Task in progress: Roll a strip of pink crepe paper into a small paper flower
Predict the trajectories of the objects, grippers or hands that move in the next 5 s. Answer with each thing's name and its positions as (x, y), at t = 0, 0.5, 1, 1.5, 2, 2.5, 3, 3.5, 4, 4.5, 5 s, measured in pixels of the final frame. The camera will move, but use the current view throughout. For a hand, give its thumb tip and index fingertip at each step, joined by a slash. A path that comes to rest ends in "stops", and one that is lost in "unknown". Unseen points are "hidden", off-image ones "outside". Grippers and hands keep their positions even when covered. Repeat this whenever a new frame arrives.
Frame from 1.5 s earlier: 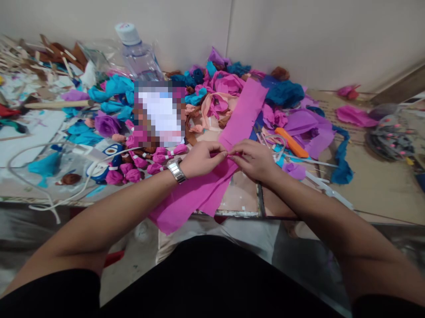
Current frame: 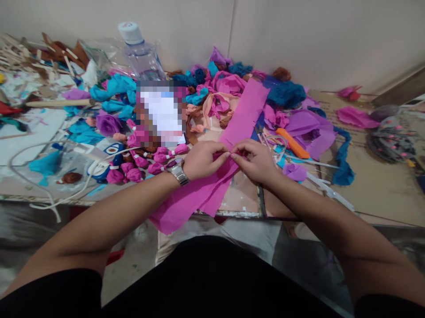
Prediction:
left hand: (230, 153)/(228, 157) (230, 154)/(228, 156) (231, 154)/(229, 157) (231, 155)/(230, 157) (230, 155)/(227, 158) (230, 155)/(227, 158) (232, 159)/(231, 160) (233, 157)/(230, 160) (232, 158)/(226, 162) (228, 159)/(218, 167) (226, 161)/(228, 160)

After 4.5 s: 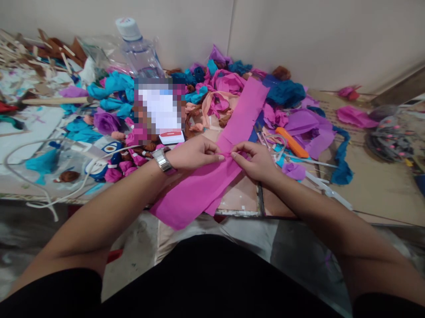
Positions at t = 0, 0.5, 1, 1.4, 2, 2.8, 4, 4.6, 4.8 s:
left hand: (228, 158)/(217, 166) (225, 159)/(227, 159) (231, 159)/(227, 158) (228, 159)/(228, 159) (225, 160)/(225, 155) (223, 162)/(226, 155) (226, 154)/(221, 155) (229, 160)/(229, 157) (225, 160)/(227, 158)

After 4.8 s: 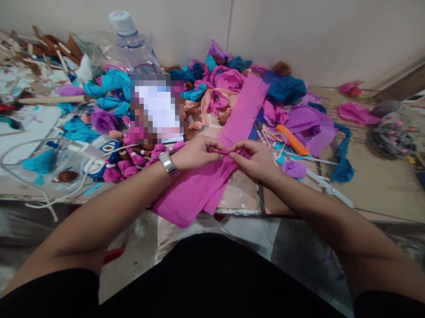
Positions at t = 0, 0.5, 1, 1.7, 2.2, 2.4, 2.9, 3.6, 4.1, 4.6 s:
left hand: (224, 158)/(226, 156) (228, 158)/(223, 154) (230, 157)/(224, 153) (230, 157)/(225, 154) (230, 157)/(225, 154) (229, 159)/(224, 154) (231, 158)/(225, 154) (229, 159)/(225, 150) (231, 157)/(227, 145) (230, 161)/(229, 149)

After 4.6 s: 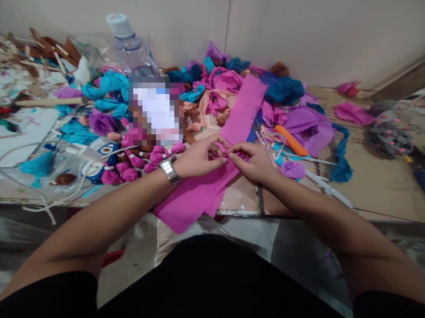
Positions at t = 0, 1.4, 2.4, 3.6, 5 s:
left hand: (229, 162)/(228, 150) (226, 155)/(222, 155) (224, 157)/(223, 154) (226, 157)/(223, 152) (222, 156)/(225, 155)

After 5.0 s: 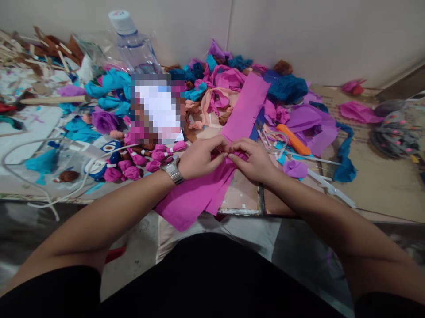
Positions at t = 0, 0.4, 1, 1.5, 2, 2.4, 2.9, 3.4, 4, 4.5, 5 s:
left hand: (224, 155)/(227, 153) (228, 153)/(225, 150) (225, 155)/(225, 153) (226, 157)/(228, 156) (226, 156)/(227, 155) (228, 159)/(228, 157) (230, 158)/(229, 154) (230, 155)/(226, 159) (230, 155)/(226, 160) (228, 157)/(223, 162) (221, 158)/(221, 160)

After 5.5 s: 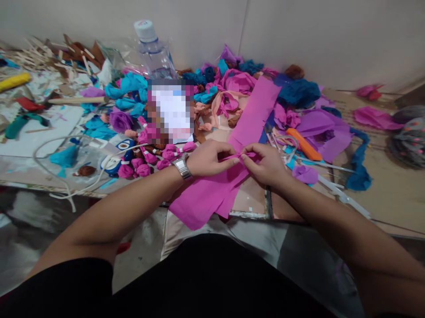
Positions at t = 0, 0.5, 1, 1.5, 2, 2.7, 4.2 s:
pink crepe paper strip: (205, 193) (206, 190) (212, 188) (212, 187) (207, 188) stops
left hand: (241, 161)/(233, 164) (233, 157)/(229, 162) (231, 169)/(221, 166) (229, 164)/(220, 167) (237, 162)/(227, 168) (237, 163)/(232, 168) (237, 159)/(231, 164)
right hand: (242, 156)/(241, 157) (245, 154)/(244, 157) (252, 146)/(251, 148) (243, 155)/(242, 155) (242, 160)/(240, 160) (240, 160)/(237, 160) (239, 159)/(237, 159)

